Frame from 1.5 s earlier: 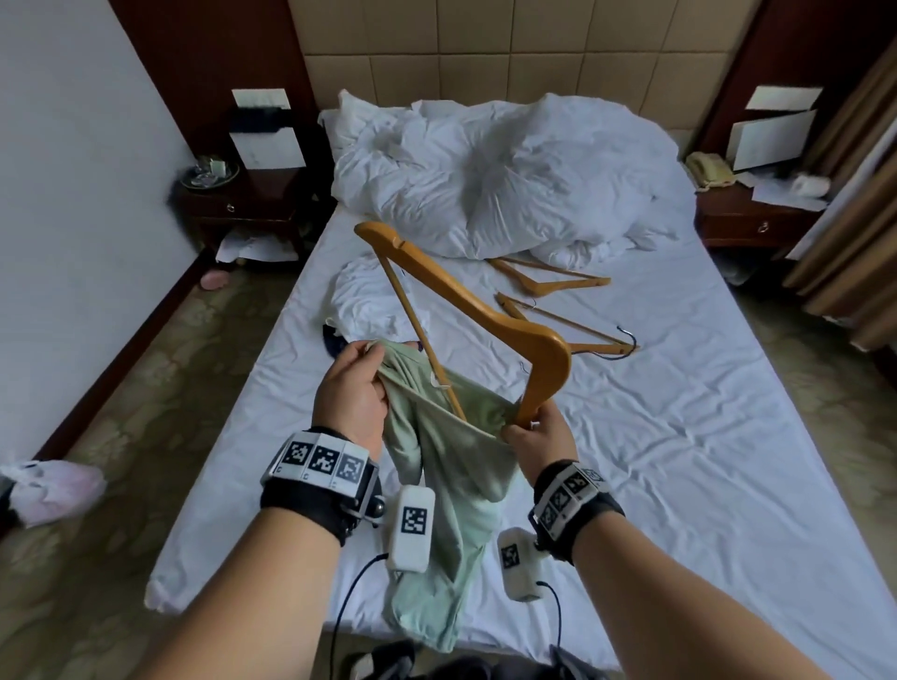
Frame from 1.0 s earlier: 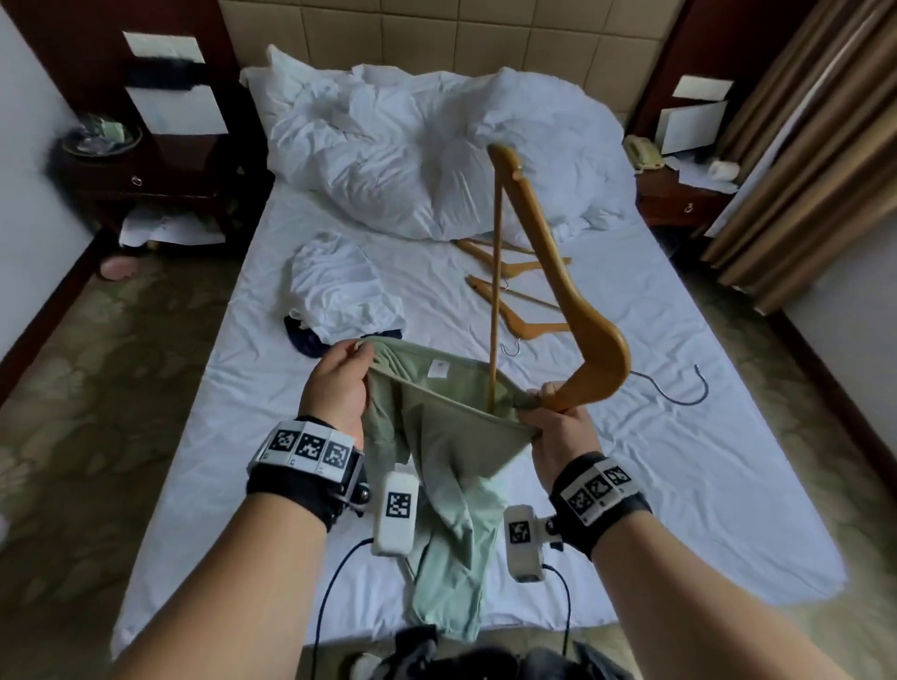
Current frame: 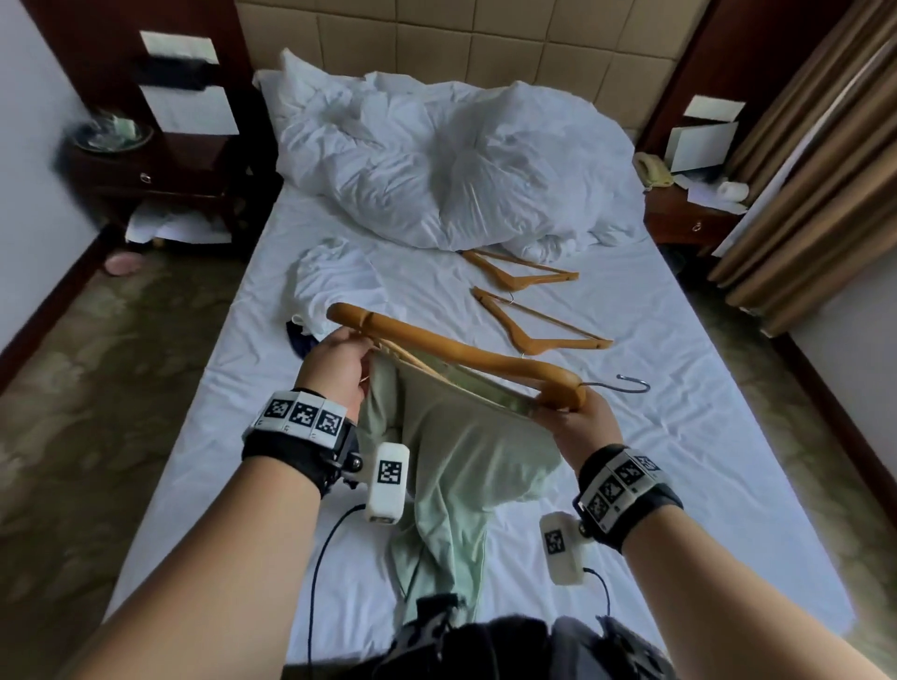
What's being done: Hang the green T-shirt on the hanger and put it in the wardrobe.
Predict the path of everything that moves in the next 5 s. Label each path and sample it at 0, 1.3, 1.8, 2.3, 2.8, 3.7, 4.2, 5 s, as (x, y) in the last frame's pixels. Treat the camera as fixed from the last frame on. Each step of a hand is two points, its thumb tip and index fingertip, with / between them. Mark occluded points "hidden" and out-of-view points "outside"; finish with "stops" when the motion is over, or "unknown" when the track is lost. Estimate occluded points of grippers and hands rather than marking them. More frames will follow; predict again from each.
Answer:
green T-shirt: (455, 470) (582, 398) (513, 313) (158, 302) outside hidden hidden hidden
wooden hanger: (547, 379) (568, 249) (483, 36) outside hidden hidden hidden hidden
left hand: (367, 345)/(372, 335) (514, 293)/(507, 266) (426, 125)/(400, 141) outside unknown
right hand: (527, 406)/(538, 408) (593, 281)/(604, 279) (531, 109)/(540, 87) outside unknown

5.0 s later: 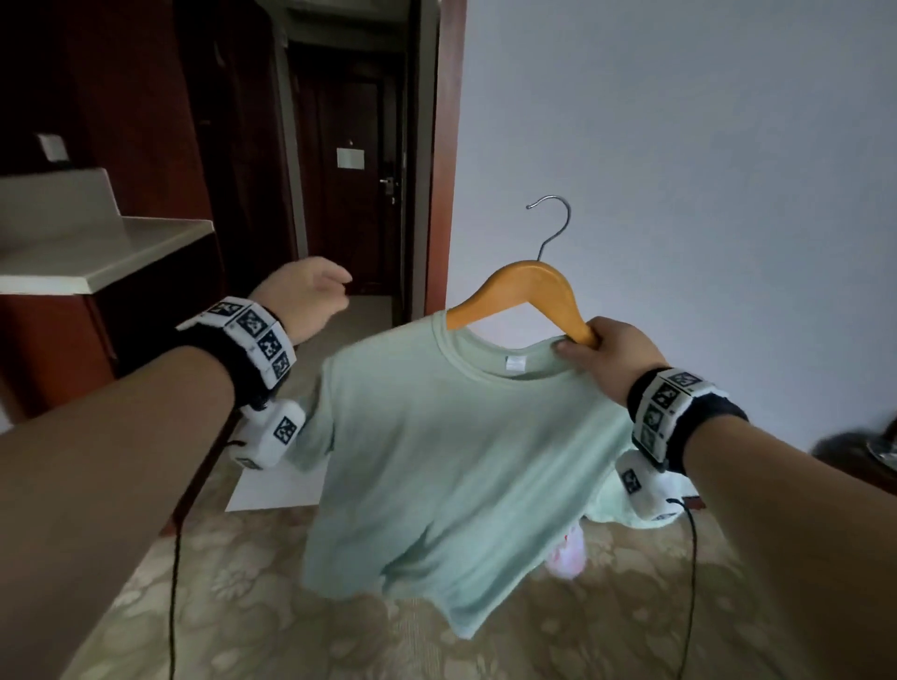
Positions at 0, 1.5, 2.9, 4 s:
green T-shirt: (455, 470) (261, 406) (265, 270) (286, 241)
wooden hanger: (528, 285) (281, 250) (260, 202) (293, 197)
left hand: (347, 298)/(354, 282) (228, 296)/(207, 306) (223, 238)/(222, 231) (266, 213)/(262, 211)
right hand: (559, 343)/(580, 355) (370, 306)/(369, 297) (297, 222)/(307, 224) (316, 218)/(320, 219)

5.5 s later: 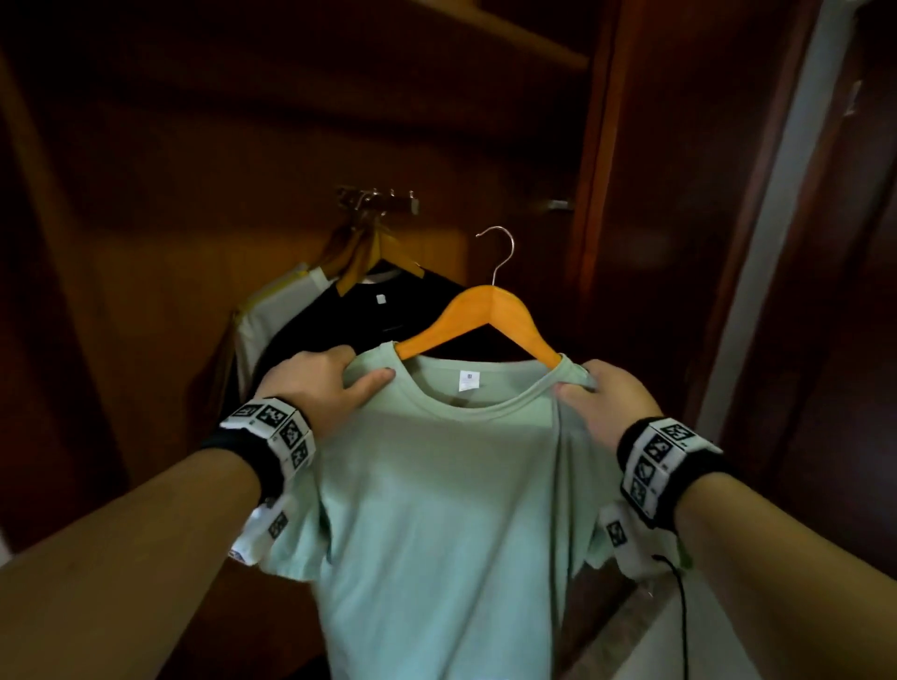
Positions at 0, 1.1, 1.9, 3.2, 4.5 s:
green T-shirt: (448, 533) (440, 360) (415, 376) (416, 394) (412, 404)
wooden hanger: (488, 308) (409, 232) (381, 254) stops
left hand: (390, 369)/(350, 380) (373, 283)/(338, 290) (340, 313)/(308, 328) (277, 300)/(278, 321) (275, 318)/(276, 325)
right hand: (556, 383)/(570, 395) (464, 268)/(470, 273) (435, 290)/(446, 294) (458, 292)/(455, 291) (463, 299)/(460, 294)

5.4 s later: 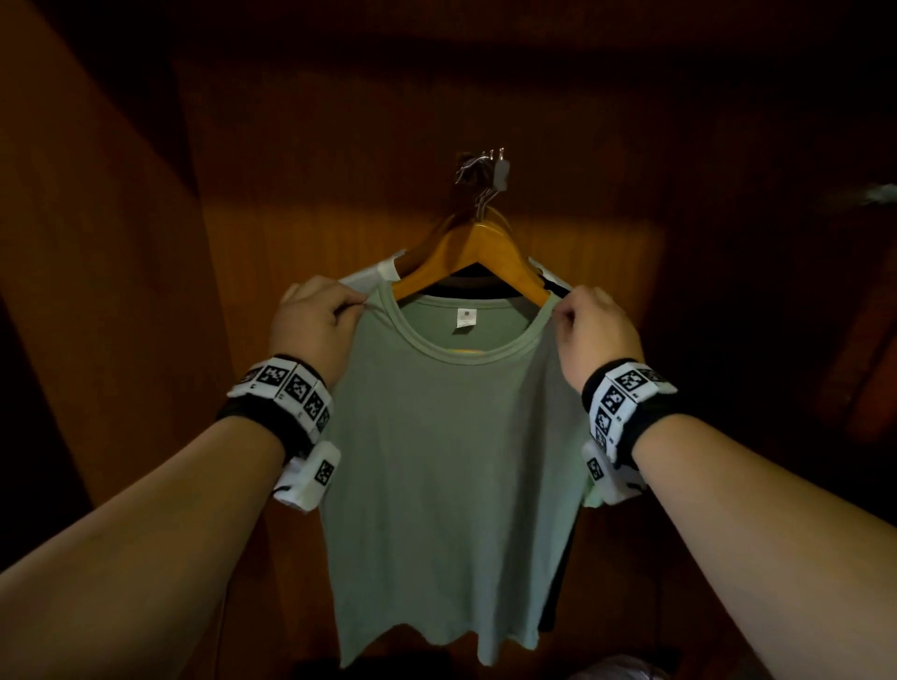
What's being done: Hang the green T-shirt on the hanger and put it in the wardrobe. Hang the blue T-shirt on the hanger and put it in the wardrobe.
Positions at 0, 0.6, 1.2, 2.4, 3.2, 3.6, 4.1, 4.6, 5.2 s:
green T-shirt: (451, 470) (442, 453) (448, 462) hidden hidden hidden hidden hidden hidden
left hand: (357, 304)/(363, 301) (348, 428)/(325, 444) (284, 485)/(275, 486) unknown
right hand: (562, 310)/(560, 313) (544, 431)/(559, 458) (602, 498)/(618, 507) unknown

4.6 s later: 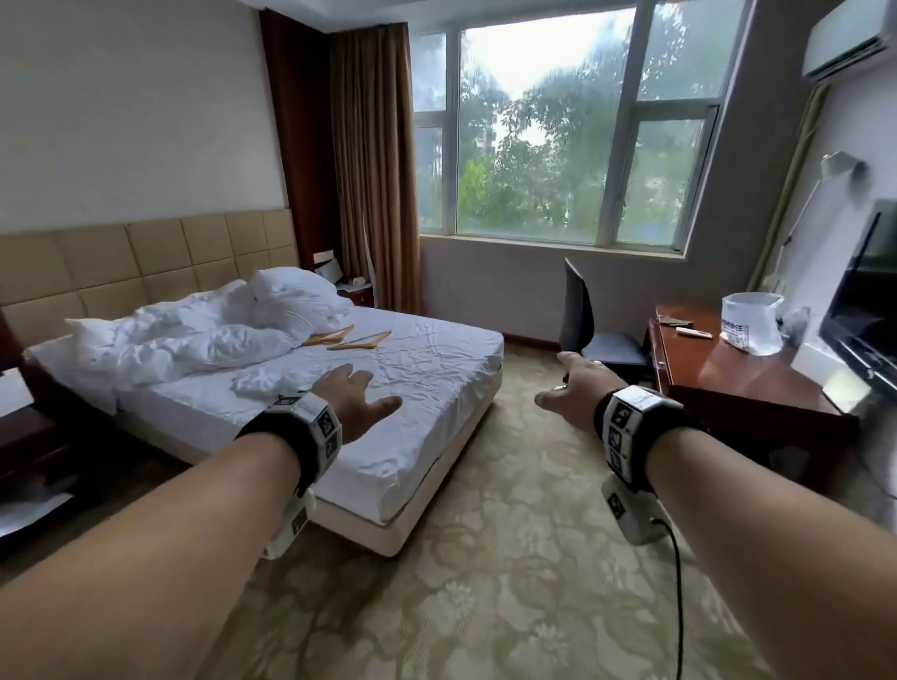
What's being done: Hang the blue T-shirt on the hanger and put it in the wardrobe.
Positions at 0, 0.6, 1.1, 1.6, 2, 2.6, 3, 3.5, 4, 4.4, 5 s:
dark blue T-shirt: (324, 388) (324, 388) (324, 388) (324, 388) (324, 388) (324, 388) (324, 388) (324, 388) (329, 387) (330, 390) (323, 356)
white T-shirt: (269, 380) (269, 380) (269, 380) (269, 380) (269, 380) (269, 380) (269, 380) (269, 380) (269, 380) (269, 380) (291, 365)
left hand: (398, 396)/(364, 380) (440, 320)/(411, 313) (424, 288)/(406, 286) (382, 303)/(361, 305) (345, 313)/(324, 312) (303, 330)/(286, 334) (295, 356)/(281, 366) (312, 381)/(307, 388) (323, 393)/(310, 399) (324, 396)/(318, 402) (316, 361)/(318, 367)
right hand: (532, 395)/(560, 356) (520, 308)/(529, 287) (477, 272)/(485, 256) (436, 283)/(437, 273) (388, 291)/(383, 283) (344, 308)/(338, 303) (327, 340)/(320, 340) (330, 372)/(317, 376) (335, 380)/(318, 387) (332, 380)/(319, 386) (323, 363)/(326, 364)

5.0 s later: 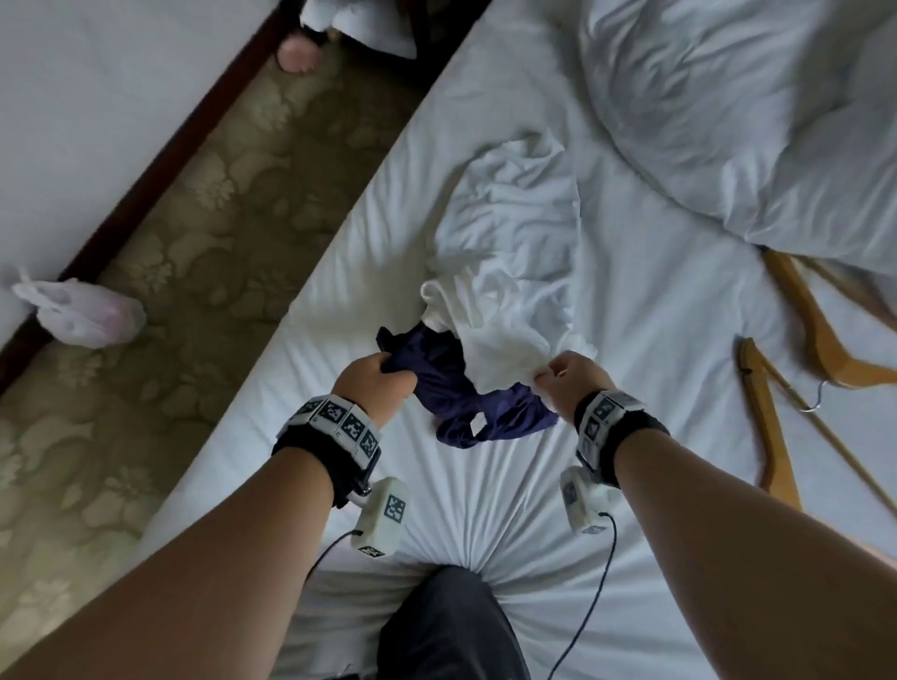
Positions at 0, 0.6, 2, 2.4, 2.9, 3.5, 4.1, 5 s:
dark blue T-shirt: (460, 397) outside hidden hidden hidden hidden outside outside
white T-shirt: (507, 273) (541, 334) stops
left hand: (409, 380)/(406, 388) (56, 514)/(57, 470) unknown
right hand: (540, 373)/(545, 383) (617, 330)/(594, 280) unknown

